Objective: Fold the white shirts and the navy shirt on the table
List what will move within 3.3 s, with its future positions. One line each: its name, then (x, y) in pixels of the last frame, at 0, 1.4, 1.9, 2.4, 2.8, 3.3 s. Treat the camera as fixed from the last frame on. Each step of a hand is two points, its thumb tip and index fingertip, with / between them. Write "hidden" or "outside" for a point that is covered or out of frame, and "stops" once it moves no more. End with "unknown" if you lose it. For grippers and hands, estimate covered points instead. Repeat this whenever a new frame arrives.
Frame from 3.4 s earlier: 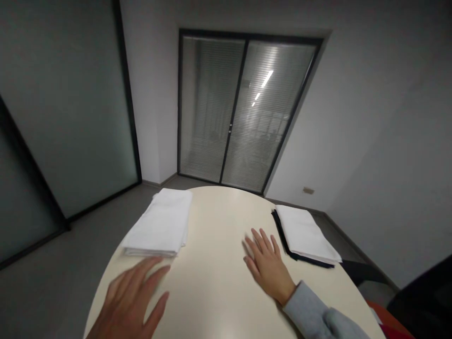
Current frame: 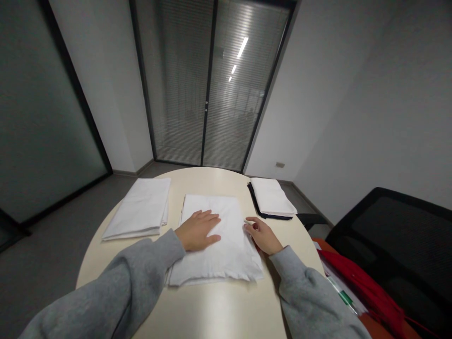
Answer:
white long-sleeved collared shirt: (214, 240) (211, 220) (211, 235) (213, 231) (214, 225) (201, 229)
left hand: (220, 241)/(223, 225) (216, 230)/(215, 215) (208, 286)/(219, 262) (205, 246)/(210, 234) (208, 206)/(209, 198) (169, 184)/(176, 174)
right hand: (246, 225)/(245, 221) (219, 265)/(215, 235) (223, 304)/(213, 287) (207, 242)/(202, 231) (213, 244)/(206, 230) (214, 240)/(209, 229)

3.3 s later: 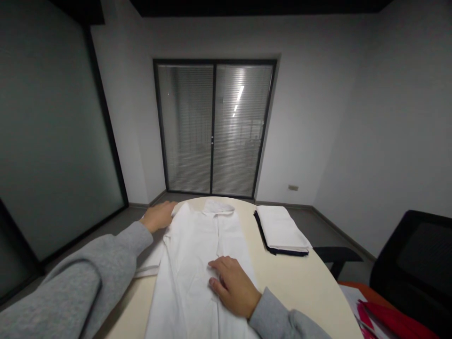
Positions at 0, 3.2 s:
left hand: (172, 217)/(179, 207) (185, 329)/(201, 311)
right hand: (214, 284)/(209, 269) outside/(213, 326)

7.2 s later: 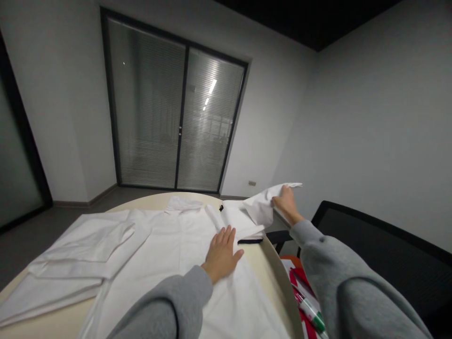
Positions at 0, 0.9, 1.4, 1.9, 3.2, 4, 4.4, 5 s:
white long-sleeved collared shirt: (180, 268) (173, 268) (172, 272) (174, 271) (174, 264) (170, 265) (173, 265) (175, 266)
left hand: (242, 250)/(234, 229) (234, 258)/(227, 238) (234, 259)/(227, 240) (234, 259)/(228, 241) (235, 258)/(230, 245) (234, 259)/(230, 247) (234, 258)/(230, 245) (228, 258)/(226, 246)

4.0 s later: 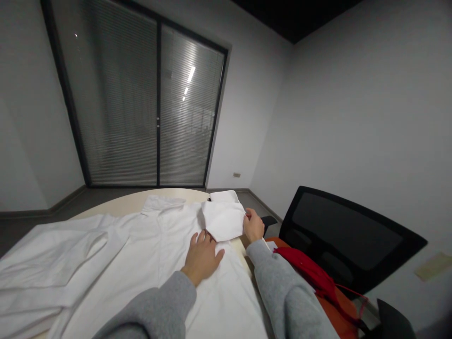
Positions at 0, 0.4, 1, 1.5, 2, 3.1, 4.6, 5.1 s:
white long-sleeved collared shirt: (155, 266) (158, 266) (160, 268) (155, 271) (158, 268) (171, 287) (177, 264) (186, 254)
left hand: (223, 250)/(218, 239) (222, 250)/(218, 237) (217, 250)/(214, 238) (218, 256)/(221, 255) (219, 248)/(214, 236) (160, 242)/(152, 230) (212, 201)/(205, 207) (212, 202)/(209, 203)
right hand: (247, 217)/(247, 211) (255, 212)/(254, 207) (179, 266)/(174, 267) (207, 247)/(201, 233) (231, 217)/(234, 209) (220, 231)/(209, 221) (219, 228)/(210, 226) (232, 229)/(227, 224)

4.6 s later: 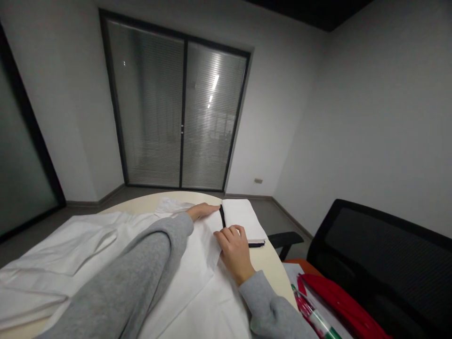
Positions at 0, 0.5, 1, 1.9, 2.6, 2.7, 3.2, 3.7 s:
white long-sleeved collared shirt: (177, 273) (187, 264) (188, 259) (184, 274) (168, 288) (170, 285) (157, 296) (126, 327)
right hand: (224, 240)/(214, 236) (239, 244)/(233, 237) (243, 248)/(234, 246) (241, 251)/(238, 240) (238, 246)/(237, 240) (238, 246)/(237, 240) (237, 245)/(237, 240) (234, 242)/(235, 234)

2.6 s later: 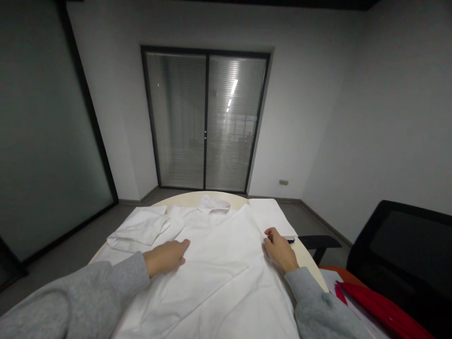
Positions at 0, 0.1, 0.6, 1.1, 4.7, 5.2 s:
white long-sleeved collared shirt: (208, 268) (209, 266) (203, 271) (195, 277) (199, 291) (210, 284)
left hand: (181, 260)/(188, 250) (183, 261)/(190, 246) (148, 235)/(146, 232) (131, 152)/(132, 155) outside/(154, 331) unknown
right hand: (269, 240)/(267, 235) (269, 240)/(267, 235) (267, 240)/(266, 235) (264, 235)/(265, 229) (285, 275)/(285, 263) (295, 296)/(290, 289)

